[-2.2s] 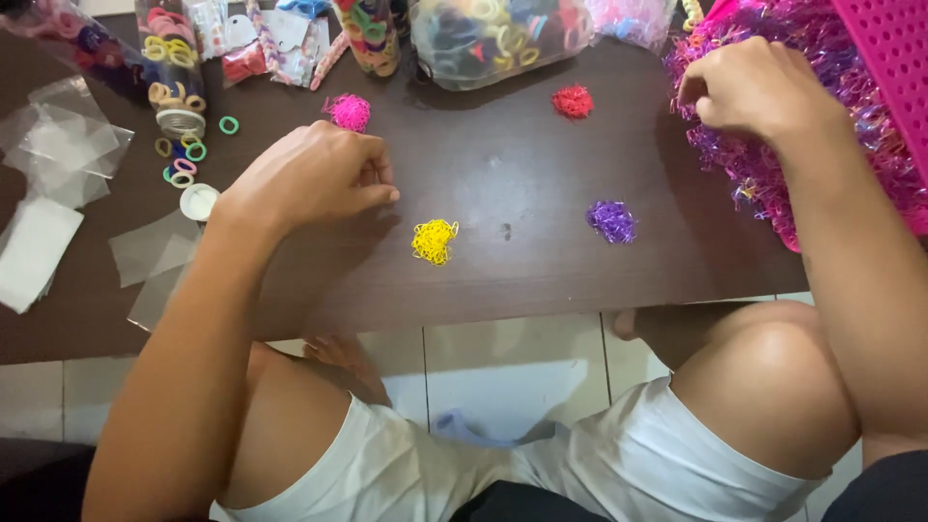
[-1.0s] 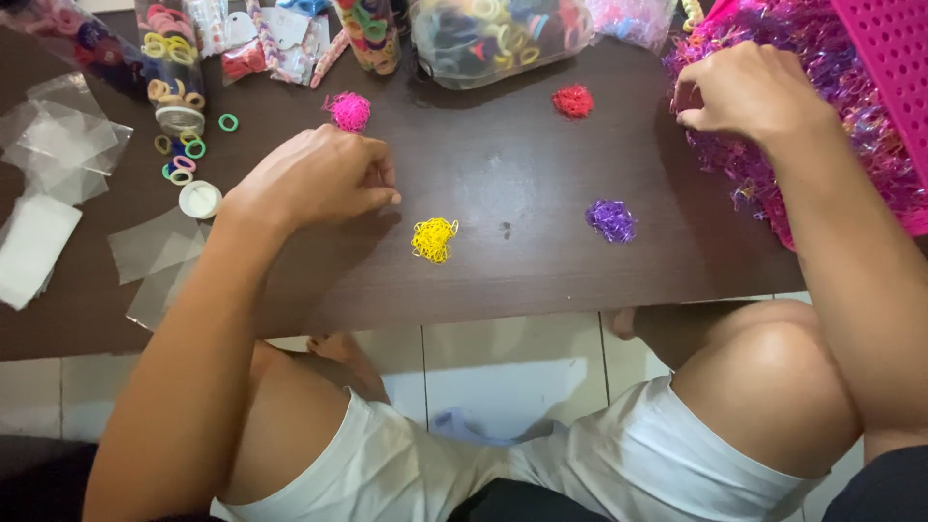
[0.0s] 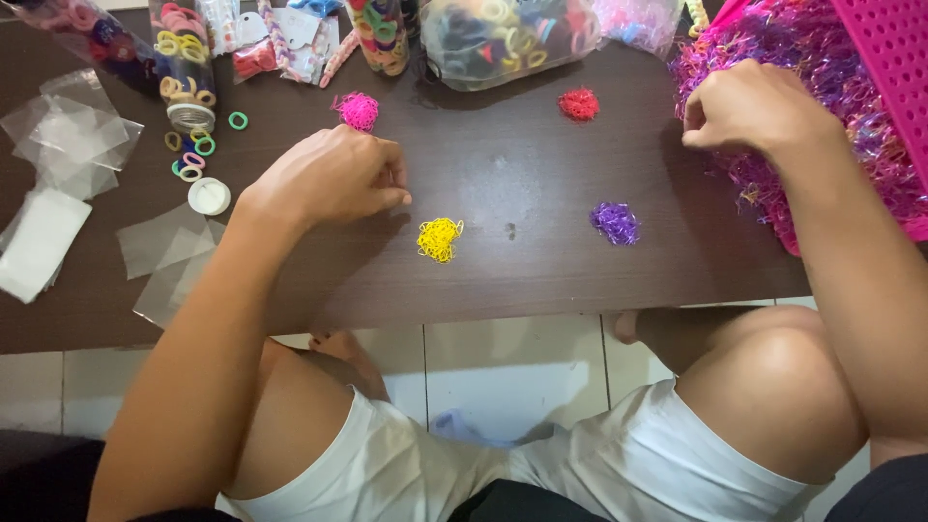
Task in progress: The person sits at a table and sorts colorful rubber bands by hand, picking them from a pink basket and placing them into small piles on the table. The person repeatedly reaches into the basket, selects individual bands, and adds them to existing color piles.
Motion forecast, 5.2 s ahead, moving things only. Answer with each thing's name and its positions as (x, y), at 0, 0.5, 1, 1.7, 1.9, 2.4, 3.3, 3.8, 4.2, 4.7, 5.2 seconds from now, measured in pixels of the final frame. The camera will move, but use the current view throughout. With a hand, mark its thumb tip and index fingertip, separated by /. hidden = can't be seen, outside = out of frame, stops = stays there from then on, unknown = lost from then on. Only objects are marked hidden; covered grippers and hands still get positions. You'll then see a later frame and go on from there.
small red rubber band: hidden hidden hidden hidden hidden hidden hidden hidden (641, 116) (625, 113) (622, 96)
left hand: (397, 200)/(386, 190) (396, 200)/(386, 188) (398, 202)/(386, 188) (555, 222)/(556, 209) (553, 223)/(542, 203) (426, 123)/(420, 114) (438, 184)/(429, 173) (433, 188)/(424, 180) (433, 199)/(425, 182) stops
right hand: (707, 138)/(700, 128) (710, 137)/(697, 126) (713, 145)/(700, 134) (581, 211)/(574, 207) (568, 209)/(564, 206) (587, 182)/(577, 159) (692, 118)/(692, 100) (686, 102)/(692, 97) (661, 117)/(650, 105) (634, 115)/(644, 106) (637, 82)/(630, 93)

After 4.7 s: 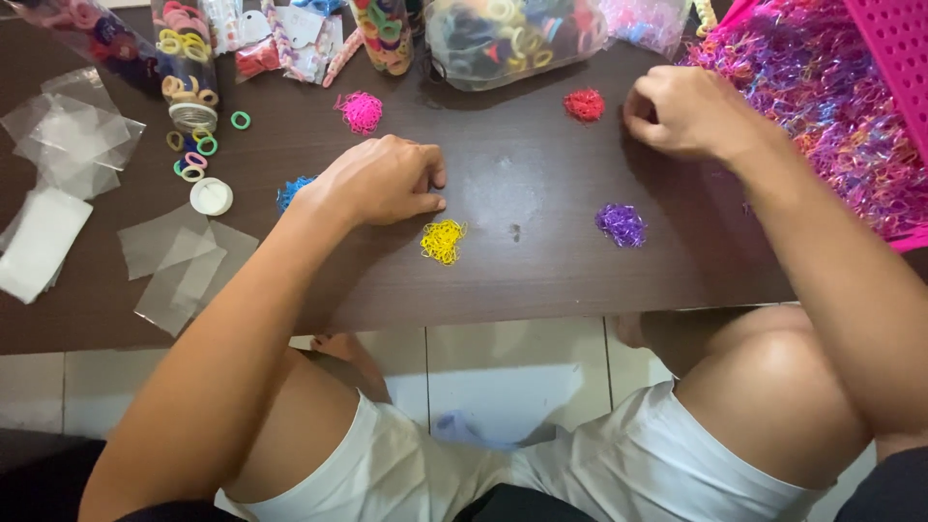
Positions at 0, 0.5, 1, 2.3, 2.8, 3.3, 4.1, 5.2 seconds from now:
right hand: (636, 118)/(645, 109) (639, 85)/(632, 96) (577, 120)/(578, 81) (715, 107)/(709, 95) (720, 99)/(711, 81) (670, 172)/(651, 163) (723, 140)/(669, 117) (782, 121)/(747, 110)

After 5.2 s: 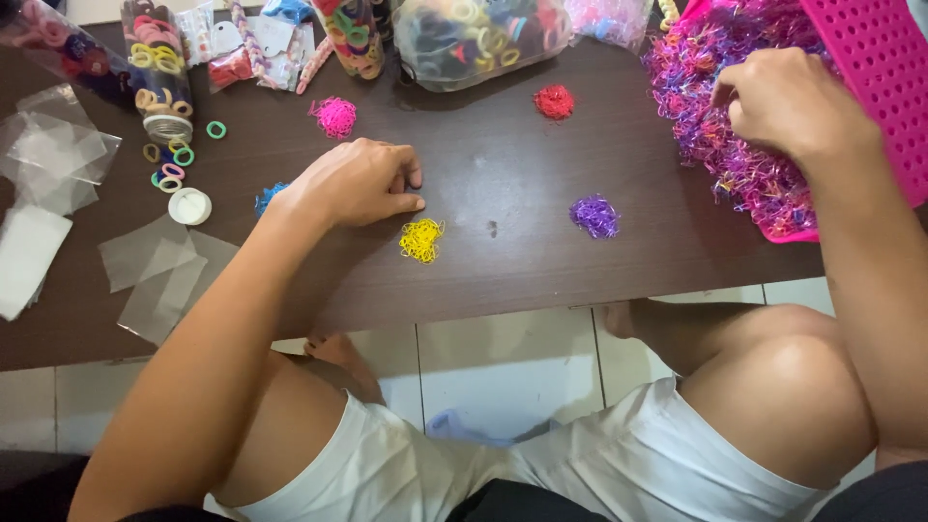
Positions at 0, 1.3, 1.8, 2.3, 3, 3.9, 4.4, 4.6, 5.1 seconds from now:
small yellow rubber band: hidden hidden hidden hidden (530, 207) (428, 220) hidden hidden hidden
left hand: (415, 203)/(405, 187) (416, 204)/(406, 186) (414, 205)/(406, 185) (414, 203)/(404, 184) (521, 227)/(513, 205) (408, 217)/(414, 216) (405, 227)/(412, 221) (408, 225)/(411, 218) (409, 214)/(415, 205)
right hand: (760, 105)/(725, 96) (727, 150)/(720, 137) (708, 136)/(708, 119) (713, 136)/(704, 118) (553, 208)/(542, 196) (638, 117)/(631, 95) (692, 95)/(669, 84) (694, 140)/(685, 124) (734, 169)/(724, 153)

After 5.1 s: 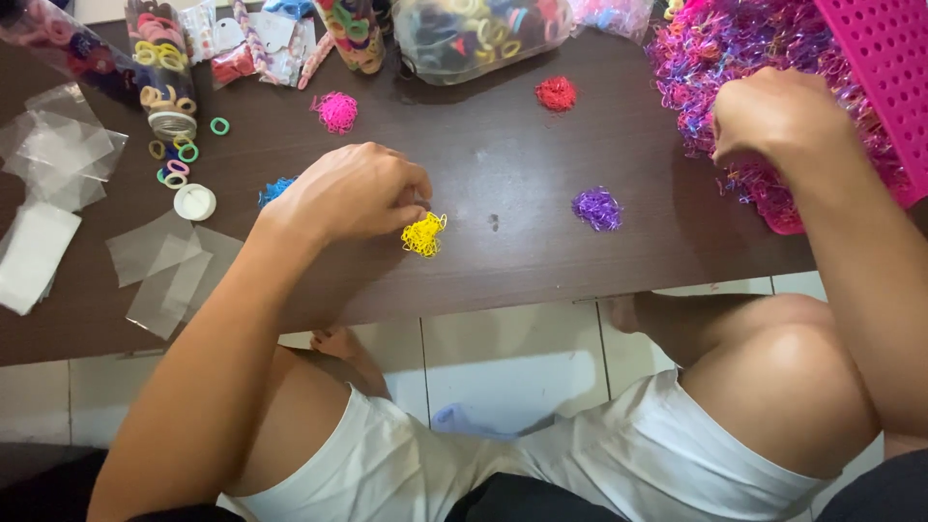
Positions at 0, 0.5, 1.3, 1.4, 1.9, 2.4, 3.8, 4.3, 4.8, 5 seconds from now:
small pink rubber band: hidden (717, 151) (560, 182) (547, 191) (525, 199) hidden (295, 170) stops
small pink rubber band: hidden hidden hidden hidden hidden (544, 176) (516, 212) (388, 122) hidden hidden
left hand: (410, 210)/(416, 200) (412, 210)/(419, 196) (527, 216)/(520, 195) (536, 218)/(529, 199) (516, 205)/(509, 200) (387, 178)/(387, 165) (505, 212)/(490, 221) (372, 122)/(361, 123) (366, 99)/(352, 99) (422, 174)/(411, 168)
right hand: (742, 160)/(731, 144) (723, 154)/(727, 134) (578, 184)/(571, 177) (566, 191)/(562, 188) (545, 195)/(550, 194) (560, 173)/(558, 171) (526, 213)/(537, 206) (592, 136)/(585, 118) (682, 79)/(666, 67) (673, 89)/(663, 79)

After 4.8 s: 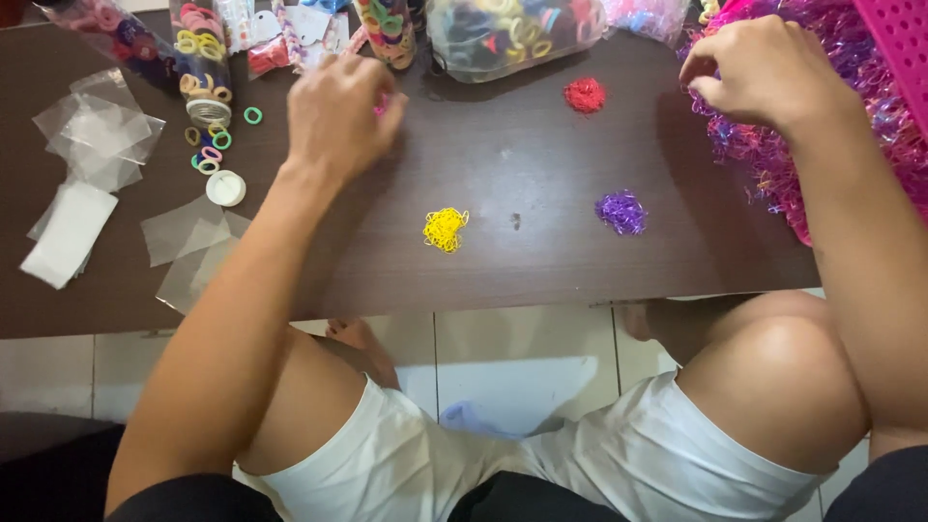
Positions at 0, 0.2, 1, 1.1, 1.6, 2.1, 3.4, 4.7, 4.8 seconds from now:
left hand: (395, 93)/(381, 92) (446, 170)/(435, 163) (453, 190)/(438, 179) (453, 189)/(440, 180) (456, 202)/(444, 187) (466, 206)/(443, 186) (462, 208)/(447, 187) (484, 161)/(479, 133) (484, 162)/(479, 132)
right hand: (711, 85)/(695, 72) (701, 94)/(690, 84) (667, 112)/(654, 97) (679, 100)/(671, 82) (693, 99)/(683, 88) (701, 96)/(685, 85) (571, 127)/(557, 86) (545, 135)/(537, 119) (541, 139)/(524, 115)

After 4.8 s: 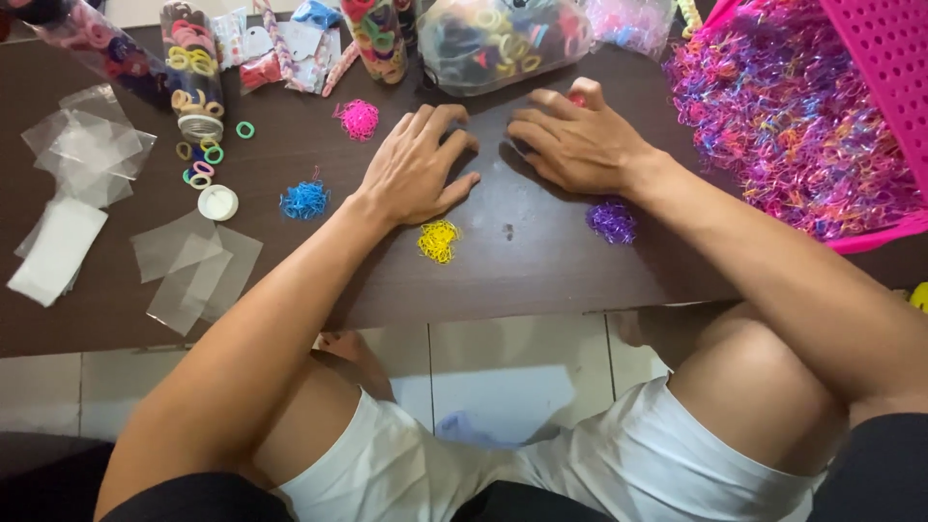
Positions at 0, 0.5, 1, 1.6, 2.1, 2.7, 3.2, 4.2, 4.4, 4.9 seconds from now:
right hand: (530, 149)/(513, 126) (522, 155)/(527, 134) (527, 151)/(519, 118) (725, 38)/(696, 23) (710, 84)/(688, 78) (684, 81)/(687, 64) (681, 78)/(688, 73) (676, 103)/(677, 93) (672, 94)/(674, 84) (659, 97)/(659, 89)

